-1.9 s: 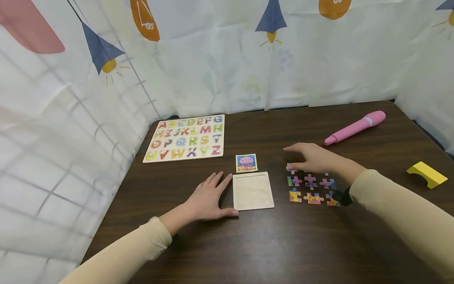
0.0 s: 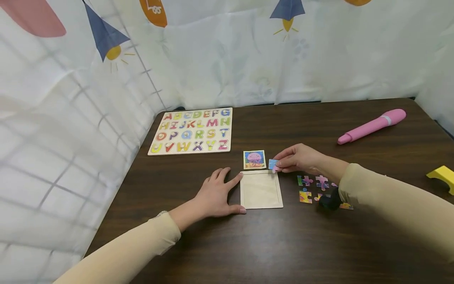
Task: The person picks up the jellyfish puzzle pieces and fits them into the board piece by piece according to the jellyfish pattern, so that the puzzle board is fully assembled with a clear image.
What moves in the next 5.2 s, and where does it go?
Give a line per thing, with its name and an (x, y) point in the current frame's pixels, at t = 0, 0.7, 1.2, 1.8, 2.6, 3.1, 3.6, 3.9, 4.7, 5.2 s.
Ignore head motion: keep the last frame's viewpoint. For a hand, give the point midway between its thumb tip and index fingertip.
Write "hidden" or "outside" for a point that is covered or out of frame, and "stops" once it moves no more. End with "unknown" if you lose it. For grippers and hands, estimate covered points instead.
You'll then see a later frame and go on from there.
blue corner jigsaw piece with a pink tab: (274, 165) (251, 179) stops
pink jellyfish-head jigsaw piece: (321, 168) (321, 168) (321, 168) (321, 168) (321, 168) (321, 168) (321, 168) (320, 167) (304, 159) (268, 172)
right hand: (270, 163) (249, 176) (245, 180) (248, 183) (248, 183) (261, 171) (310, 163) (315, 166) (300, 160) (267, 172)

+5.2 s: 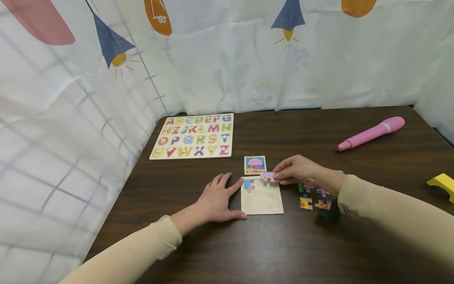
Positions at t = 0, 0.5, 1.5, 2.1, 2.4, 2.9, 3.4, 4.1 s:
pink jellyfish-head jigsaw piece: (269, 177) (259, 183) stops
blue corner jigsaw piece with a pink patch: (340, 172) (340, 172) (340, 172) (340, 172) (340, 172) (340, 172) (340, 173) (302, 164)
right hand: (267, 177) (257, 182) (259, 185) (261, 183) (279, 170) (334, 168) (332, 175) (298, 165)

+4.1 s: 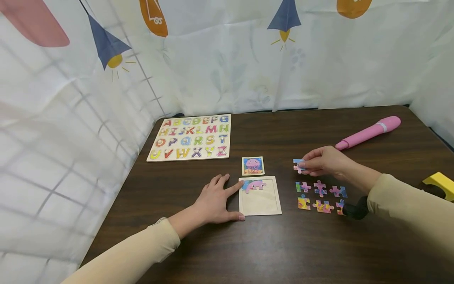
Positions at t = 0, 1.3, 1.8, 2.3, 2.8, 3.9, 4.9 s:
blue corner jigsaw piece with a pink patch: (299, 165) (268, 184) stops
green and purple edge jigsaw piece: (303, 187) (303, 187) (303, 187) (303, 187) (303, 187) (303, 187) (281, 179)
right hand: (295, 165) (264, 185) (264, 186) (264, 186) (263, 186) (298, 188) (275, 178)

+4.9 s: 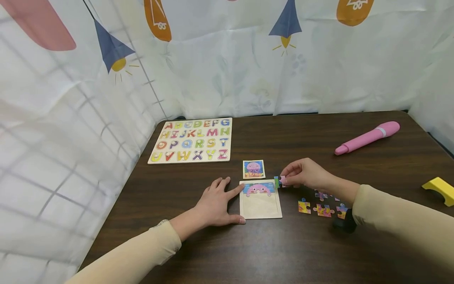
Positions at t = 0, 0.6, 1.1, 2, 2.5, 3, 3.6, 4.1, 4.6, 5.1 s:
green and purple edge jigsaw piece: (281, 181) (252, 197) stops
pink and purple cross-shaped jigsaw piece: (321, 195) (321, 195) (321, 195) (321, 195) (321, 195) (321, 193) (321, 191) (321, 187) (305, 177) (266, 194)
right hand: (275, 181) (248, 197) (245, 199) (247, 199) (247, 199) (263, 186) (315, 184) (313, 189) (299, 177) (262, 192)

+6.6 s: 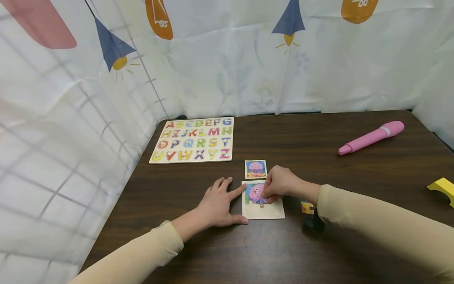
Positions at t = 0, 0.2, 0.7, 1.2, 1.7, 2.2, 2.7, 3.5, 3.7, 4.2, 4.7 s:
purple and blue edge jigsaw piece: (344, 197) (344, 197) (344, 197) (344, 197) (344, 197) (344, 197) (344, 197) (344, 197) (343, 196) (341, 188) (307, 181)
right hand: (257, 198) (257, 199) (258, 198) (258, 197) (258, 196) (257, 197) (258, 197) (331, 183) (339, 191) (339, 191) (305, 182)

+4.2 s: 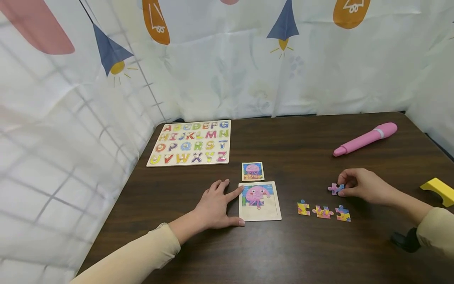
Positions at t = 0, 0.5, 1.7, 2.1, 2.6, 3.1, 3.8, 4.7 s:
purple and blue edge jigsaw piece: (336, 189) (303, 182) (269, 198) stops
right hand: (334, 192) (301, 183) (264, 200) (265, 200) (267, 200) (266, 201) (262, 201) (262, 202)

